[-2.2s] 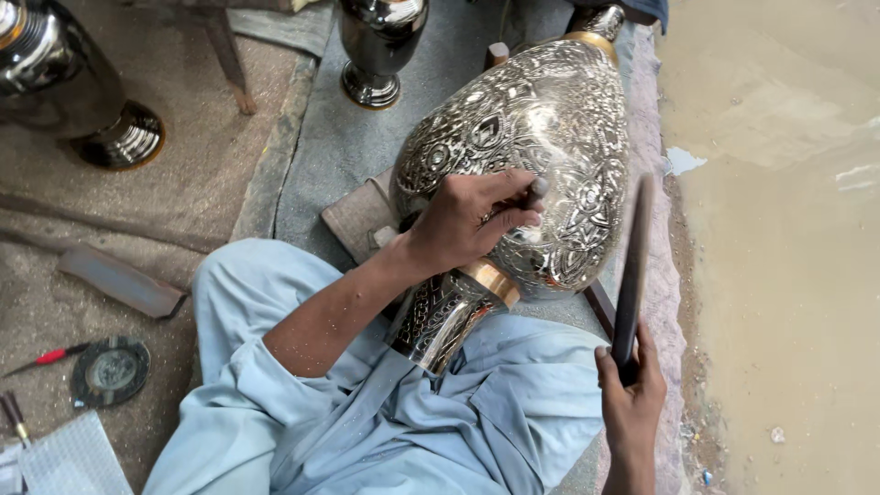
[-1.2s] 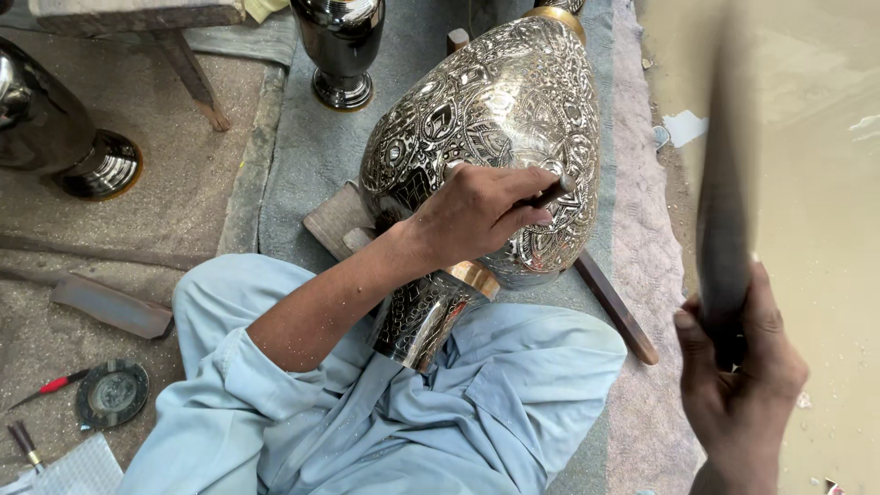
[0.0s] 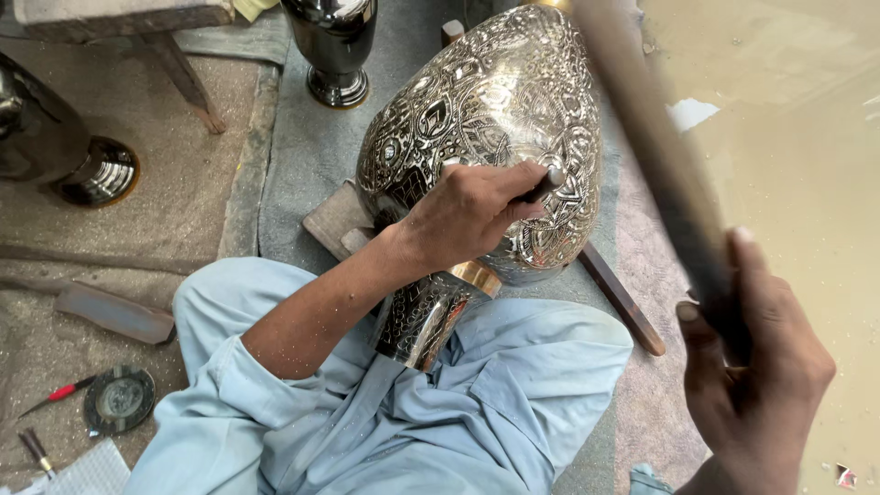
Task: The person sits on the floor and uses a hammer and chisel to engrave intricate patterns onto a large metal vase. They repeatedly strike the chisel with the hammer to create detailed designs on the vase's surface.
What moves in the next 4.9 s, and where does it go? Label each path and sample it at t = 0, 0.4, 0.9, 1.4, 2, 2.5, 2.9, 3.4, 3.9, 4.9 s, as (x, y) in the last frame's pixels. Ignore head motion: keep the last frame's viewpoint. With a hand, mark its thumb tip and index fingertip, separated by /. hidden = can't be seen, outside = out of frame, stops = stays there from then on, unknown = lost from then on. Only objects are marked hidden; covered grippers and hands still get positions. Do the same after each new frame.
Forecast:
small metal chisel: (542, 186) (537, 190) hidden hidden (507, 174) (546, 197) (550, 202) (537, 195) (535, 199) (537, 204)
flat wooden hammer stick: (660, 165) (608, 173) (616, 362) (611, 325) (726, 419) (852, 367) (622, 221) (610, 187) (639, 189) (848, 193)
right hand: (687, 294)/(739, 229) (686, 313)/(690, 235) (548, 355)/(547, 360) (542, 348)/(544, 358) (672, 357)/(619, 332) (744, 329)/(742, 337) (677, 280)/(692, 268) (680, 269)/(679, 251) (703, 291)/(710, 281) (672, 276)/(681, 246)

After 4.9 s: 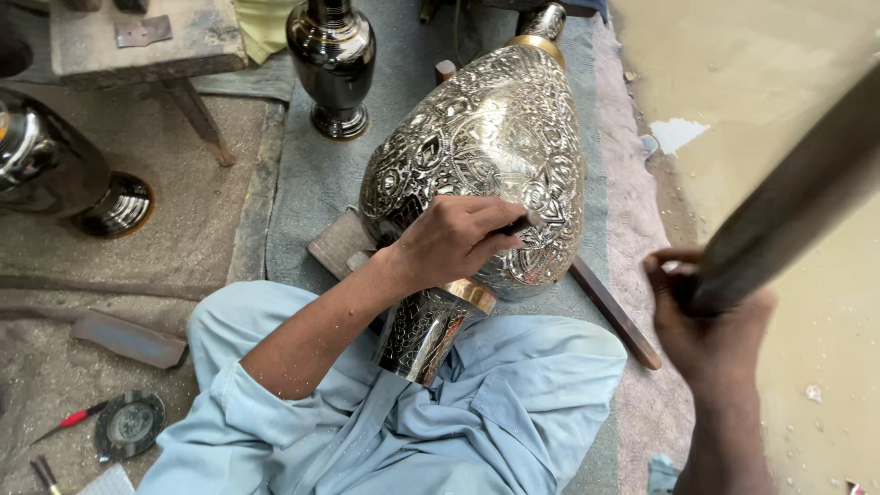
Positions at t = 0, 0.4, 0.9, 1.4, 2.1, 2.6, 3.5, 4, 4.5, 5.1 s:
small metal chisel: (518, 224) (517, 227) (510, 218) (507, 227) (508, 220) (502, 234) stops
flat wooden hammer stick: (797, 199) (787, 264) (791, 251) (648, 197) (571, 214) (570, 244) (720, 228) (670, 209) (647, 247) (754, 284)
left hand: (521, 240)/(521, 218) (517, 244)/(524, 217) (515, 237)/(514, 213) (510, 240)/(513, 215) (510, 242)/(512, 217) (503, 249)/(515, 228) stops
right hand: (651, 284)/(655, 256) (633, 279)/(647, 269) (656, 258)/(667, 245) (634, 281)/(644, 260) (632, 302)/(636, 287) (632, 294)/(645, 284) (645, 291)/(652, 272) (637, 286)/(646, 271) (640, 298)/(648, 280) (652, 290)/(660, 269)

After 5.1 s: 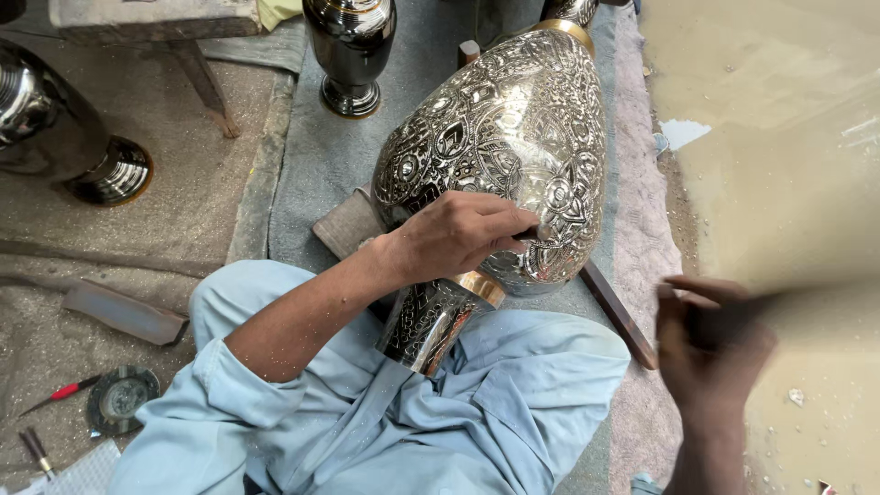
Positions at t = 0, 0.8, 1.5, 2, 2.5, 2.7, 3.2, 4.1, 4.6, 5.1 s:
small metal chisel: (529, 232) (520, 233) (520, 223) (519, 216) (522, 224) (530, 228) (524, 227) (519, 235) (516, 239) (390, 17)
flat wooden hammer stick: (777, 302) (639, 251) (623, 237) (590, 234) (669, 227) (655, 225) (625, 244) (785, 335) (574, 243) (584, 302)
left hand: (522, 249)/(532, 223) (516, 248)/(525, 221) (517, 236)/(530, 212) (513, 238)/(525, 209) (514, 245)/(531, 220) (515, 249)/(535, 225) (520, 249)/(536, 222) (511, 247)/(530, 225) (514, 256)/(535, 233) (366, 59)/(364, 33)
right hand: (670, 301)/(681, 280) (651, 293)/(647, 275) (636, 306)/(644, 290) (642, 303)/(643, 294) (655, 296)/(659, 283) (655, 299)/(656, 280) (688, 324)/(687, 303) (662, 288)/(665, 283) (654, 298)/(666, 280) (577, 351)/(589, 355)

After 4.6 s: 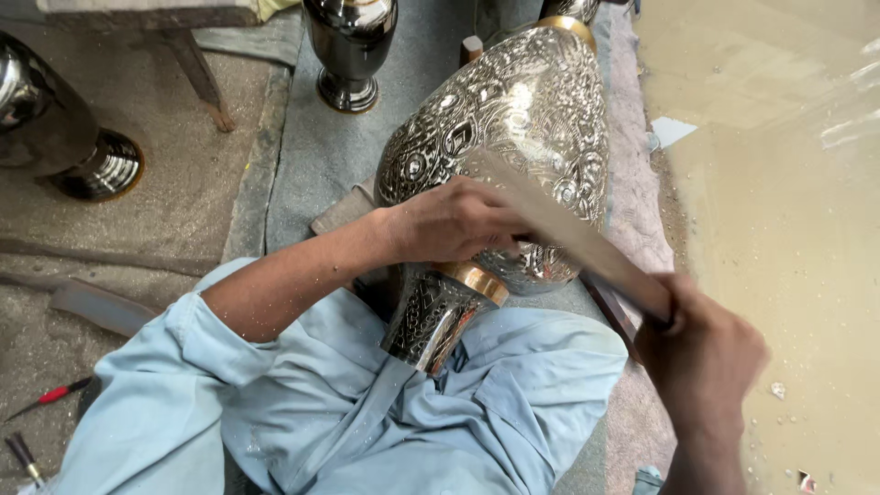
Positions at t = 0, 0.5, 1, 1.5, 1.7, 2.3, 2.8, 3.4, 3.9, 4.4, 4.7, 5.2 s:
small metal chisel: (520, 237) (408, 12) (301, 202) (310, 200) (329, 169) (354, 145) (378, 120) (370, 120) (304, 156) (316, 264) (504, 189) (571, 209)
flat wooden hammer stick: (575, 241) (581, 299) (482, 419) (456, 398) (456, 398) (456, 398) (456, 398) (456, 398) (456, 398) (542, 388) (742, 441) (823, 356)
left hand: (517, 254)/(539, 231) (382, 53)/(381, 27) (311, 194)/(312, 189) (328, 194)/(324, 199) (346, 155)/(347, 165) (414, 156)/(412, 185) (396, 107)/(391, 146) (394, 117)/(396, 147) (308, 168)/(304, 147) (327, 271)/(330, 249) (516, 200)/(509, 184) (564, 231)/(582, 200)
right hand: (655, 296)/(667, 278) (574, 348)/(586, 352) (512, 453)/(526, 451) (543, 376)/(546, 364) (611, 297)/(610, 293) (595, 240)/(586, 238) (552, 235)/(538, 226) (576, 243)/(558, 231) (553, 366)/(557, 378) (575, 438)/(582, 447) (601, 409)/(603, 415) (692, 347)/(705, 352)

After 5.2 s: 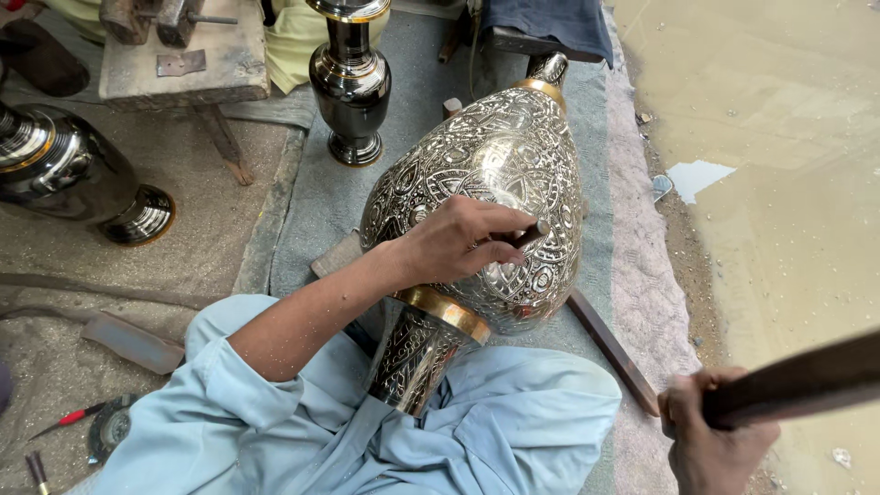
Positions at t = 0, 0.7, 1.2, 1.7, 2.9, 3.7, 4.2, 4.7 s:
small metal chisel: (527, 235) (534, 245) (534, 243) (534, 240) (526, 243) (511, 219) (520, 239) (514, 242)
flat wooden hammer stick: (800, 381) (582, 244) (753, 223) (731, 189) (616, 219) (615, 233) (579, 264) (638, 232)
left hand: (521, 256)/(537, 227) (524, 260)/(553, 233) (528, 259)/(540, 231) (526, 259)/(541, 234) (523, 261)/(529, 240) (518, 240)/(522, 231) (518, 255)/(528, 227) (521, 263)/(521, 238)
right hand: (672, 373)/(687, 379) (640, 310)/(653, 289) (644, 296)/(657, 287) (630, 290)/(641, 278) (644, 288)/(655, 270) (616, 326)/(645, 320) (591, 325)/(610, 328) (631, 304)/(640, 295)

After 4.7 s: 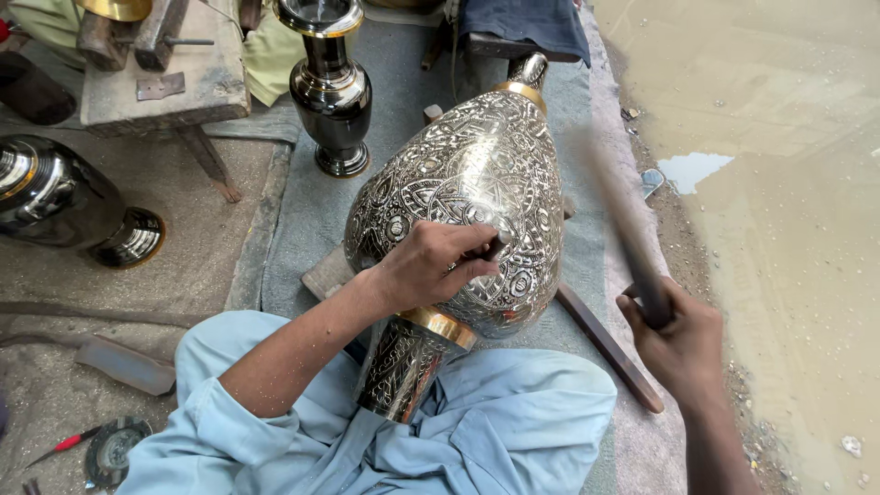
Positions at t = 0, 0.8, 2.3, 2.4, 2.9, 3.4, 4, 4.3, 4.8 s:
small metal chisel: (494, 246) (500, 260) (501, 271) (500, 269) (493, 270) (497, 243) (482, 232) (484, 260) (491, 272)
flat wooden hammer stick: (623, 231) (671, 345) (642, 322) (554, 253) (745, 403) (589, 277) (655, 294) (560, 275) (569, 277)
left hand: (501, 267)/(500, 242) (499, 280)/(508, 256) (498, 286)/(506, 266) (498, 284)/(506, 261) (492, 280)/(496, 268) (500, 263)/(503, 243) (493, 252)/(497, 241) (495, 280)/(492, 263) (498, 282)/(497, 263)
right hand: (620, 304)/(629, 295) (638, 347)/(643, 322) (622, 337)/(623, 312) (626, 338)/(625, 305) (629, 365)/(631, 339) (625, 355)/(627, 335) (617, 320)/(622, 305) (618, 341)/(619, 325) (627, 340)/(638, 316)

